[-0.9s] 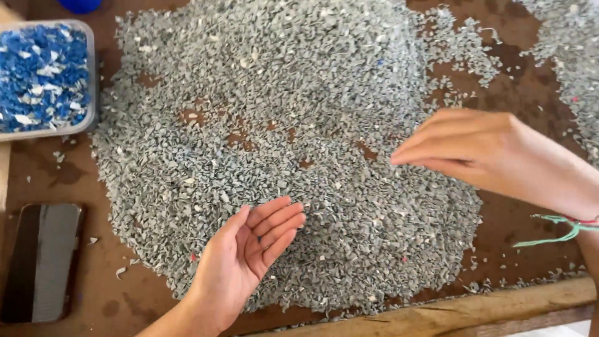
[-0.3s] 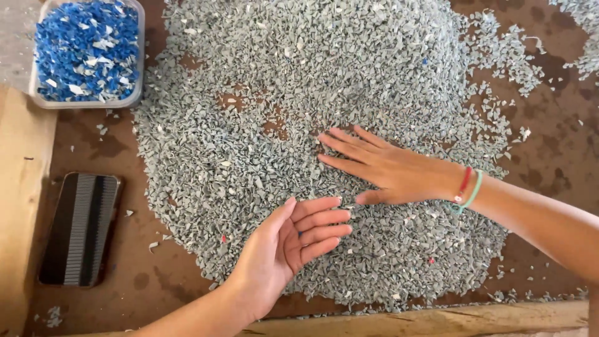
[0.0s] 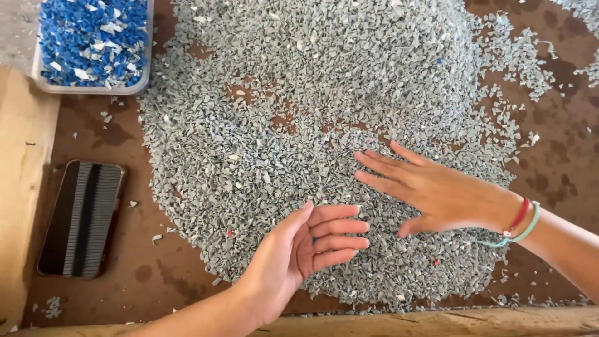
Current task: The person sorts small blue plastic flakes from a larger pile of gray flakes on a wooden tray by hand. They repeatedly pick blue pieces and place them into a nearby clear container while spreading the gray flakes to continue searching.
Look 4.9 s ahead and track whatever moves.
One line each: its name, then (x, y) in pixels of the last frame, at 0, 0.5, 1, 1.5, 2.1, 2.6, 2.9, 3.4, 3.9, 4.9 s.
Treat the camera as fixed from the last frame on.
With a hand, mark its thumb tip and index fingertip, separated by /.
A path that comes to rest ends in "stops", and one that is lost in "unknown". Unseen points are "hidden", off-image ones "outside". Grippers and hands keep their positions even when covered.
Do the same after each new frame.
small blue plastic flake: hidden (332, 77) (332, 77) (332, 77) (332, 77) (332, 77) (332, 77) (332, 77) (327, 134) (317, 240)
tiny blue plastic flake: hidden hidden hidden hidden hidden hidden (280, 120) (291, 176) (305, 245) hidden
pile of gray plastic flakes: (323, 145) (316, 150) (317, 153) (308, 156) (301, 158) stops
left hand: (310, 200)/(358, 209) (304, 198)/(353, 207) (311, 203)/(361, 212) (306, 204)/(357, 217) (304, 202)/(356, 216) (305, 204)/(356, 219) (306, 207)/(360, 225) (307, 212)/(338, 230) (299, 206)/(346, 221) (303, 214)/(338, 223)
right hand: (397, 239)/(352, 167) (353, 204)/(323, 140) (328, 177)/(307, 115) (356, 208)/(307, 161) (315, 96)/(307, 91) (287, 129)/(285, 123) (287, 128)/(288, 120) (314, 245)/(319, 233) (327, 99)/(325, 84) (313, 249)/(312, 220)

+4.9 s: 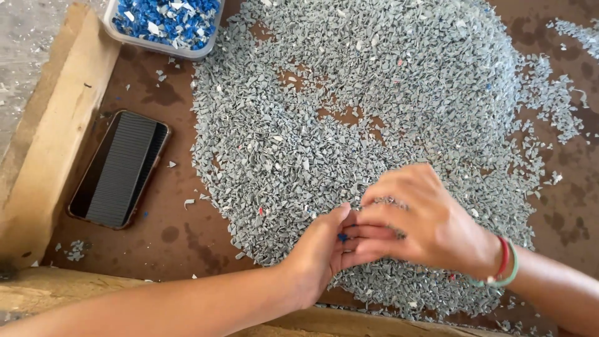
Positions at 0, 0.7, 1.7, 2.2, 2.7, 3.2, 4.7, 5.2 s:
pile of gray plastic flakes: (356, 152) (357, 148) (358, 149) (371, 152) stops
left hand: (345, 207)/(377, 221) (344, 196)/(389, 221) (345, 196)/(388, 221) (347, 196)/(393, 223) (348, 196)/(394, 223) (351, 198)/(396, 225) (212, 35)/(219, 73) unknown
right hand: (362, 239)/(364, 211) (381, 209)/(345, 146) (376, 186)/(337, 143) (354, 83)/(355, 81) (354, 87)/(359, 86) (354, 95)/(357, 90) (135, 257)/(98, 202) (399, 336)/(363, 319)

